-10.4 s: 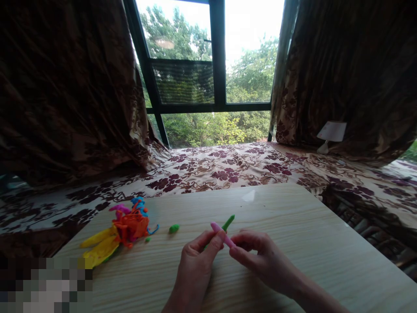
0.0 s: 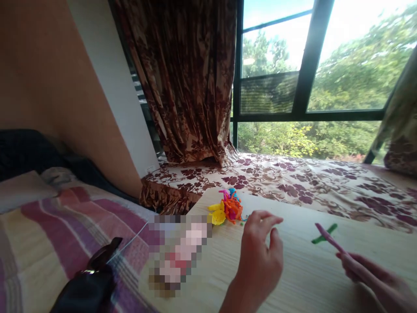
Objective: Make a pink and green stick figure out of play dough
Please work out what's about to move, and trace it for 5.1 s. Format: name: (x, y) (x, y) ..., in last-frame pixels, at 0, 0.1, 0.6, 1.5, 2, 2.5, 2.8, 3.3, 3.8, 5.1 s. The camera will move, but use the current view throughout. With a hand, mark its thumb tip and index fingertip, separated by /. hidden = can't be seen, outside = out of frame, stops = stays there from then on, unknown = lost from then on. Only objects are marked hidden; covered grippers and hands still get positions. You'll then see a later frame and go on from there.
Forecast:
pink and green play dough stick figure: (328, 237) (329, 234) (350, 233) (359, 254) (365, 259) (372, 257) (369, 258) (359, 273) (389, 278) (389, 278)
green play dough lump: hidden hidden (266, 221) (266, 221) (266, 221) (266, 221) (266, 221) (268, 222) (339, 251) (247, 213)
left hand: (276, 232)/(285, 220) (289, 214)/(293, 206) (318, 221)/(320, 225) (340, 255)/(340, 248) (344, 258)/(346, 250) (351, 264)/(354, 260) (342, 258)/(348, 260) (274, 223)/(275, 220) (339, 248)/(338, 247) (251, 216)/(248, 213)
right hand: (346, 258)/(339, 256) (344, 254)/(336, 254) (346, 248)/(335, 252) (343, 255)/(338, 251) (345, 256)/(339, 255) (350, 254)/(340, 251) (353, 253)/(341, 249) (342, 262)/(336, 260) (349, 265)/(340, 247) (349, 260)/(338, 250)

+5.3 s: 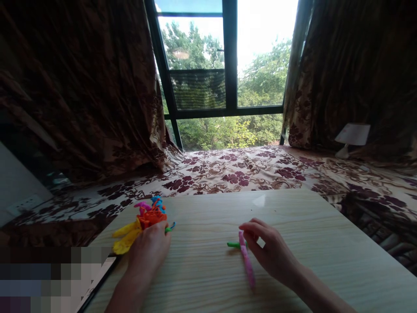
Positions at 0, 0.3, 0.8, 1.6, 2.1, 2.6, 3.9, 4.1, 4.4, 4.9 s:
pink and green play dough stick figure: (245, 254) (245, 254) (246, 253) (236, 240) (239, 237) (237, 238) (240, 233) (241, 233) (242, 231) (243, 235)
green play dough lump: (167, 230) (170, 231) (204, 233) stops
left hand: (169, 232)/(170, 229) (171, 231)/(173, 227) (212, 233)/(213, 219) (229, 234)/(232, 226) (230, 235)/(233, 232) (232, 238)/(236, 235) (244, 250)/(249, 267) (245, 258)/(249, 263) (243, 254)/(246, 266) (246, 261)/(250, 270)
right hand: (249, 237)/(240, 232) (257, 225)/(250, 223) (254, 242)/(249, 243) (246, 236)/(241, 241) (247, 234)/(242, 235) (241, 239)/(237, 239) (245, 232)/(244, 240) (247, 229)/(246, 239) stops

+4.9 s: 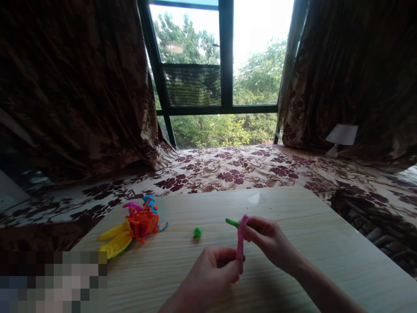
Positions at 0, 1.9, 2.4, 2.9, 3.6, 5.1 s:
pink and green play dough stick figure: (241, 235) (239, 256) (240, 256) (238, 259) (239, 259) (234, 245)
yellow play dough cone: (113, 231) (113, 231) (113, 231) (70, 261) (121, 235) (127, 229)
left hand: (243, 261)/(247, 270) (154, 181)/(150, 177) (151, 195)/(151, 191) (89, 232)/(88, 229) (125, 214)/(126, 214) (224, 235)/(229, 236)
right hand: (244, 229)/(242, 236) (240, 244)/(241, 255) (241, 244)/(241, 254) (239, 247)/(240, 257) (240, 247)/(241, 256) (235, 244)/(232, 239)

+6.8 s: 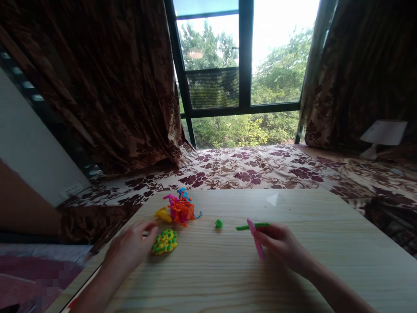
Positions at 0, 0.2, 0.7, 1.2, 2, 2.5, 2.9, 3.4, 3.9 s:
pink and green play dough stick figure: (255, 235) (256, 231) (255, 229) (256, 235) (261, 225) (264, 225) (261, 242) (266, 254) (266, 254)
green play dough lump: (218, 224) (218, 224) (218, 224) (218, 224) (218, 224) (220, 223) (221, 222) (252, 231) (253, 231)
left hand: (160, 226)/(159, 225) (197, 217)/(198, 214) (253, 224)/(254, 220) (255, 227)/(257, 223) (264, 238)/(269, 238) (240, 224)/(243, 222) (228, 223)/(230, 222) (253, 224)/(262, 230) (253, 228)/(258, 236)
right hand: (255, 232)/(255, 241) (258, 229)/(254, 235) (258, 226)/(254, 223) (258, 228)/(255, 228) (264, 220)/(259, 221) (265, 219)/(259, 218) (262, 230)/(257, 229) (258, 236)/(251, 226) (260, 236)/(249, 226)

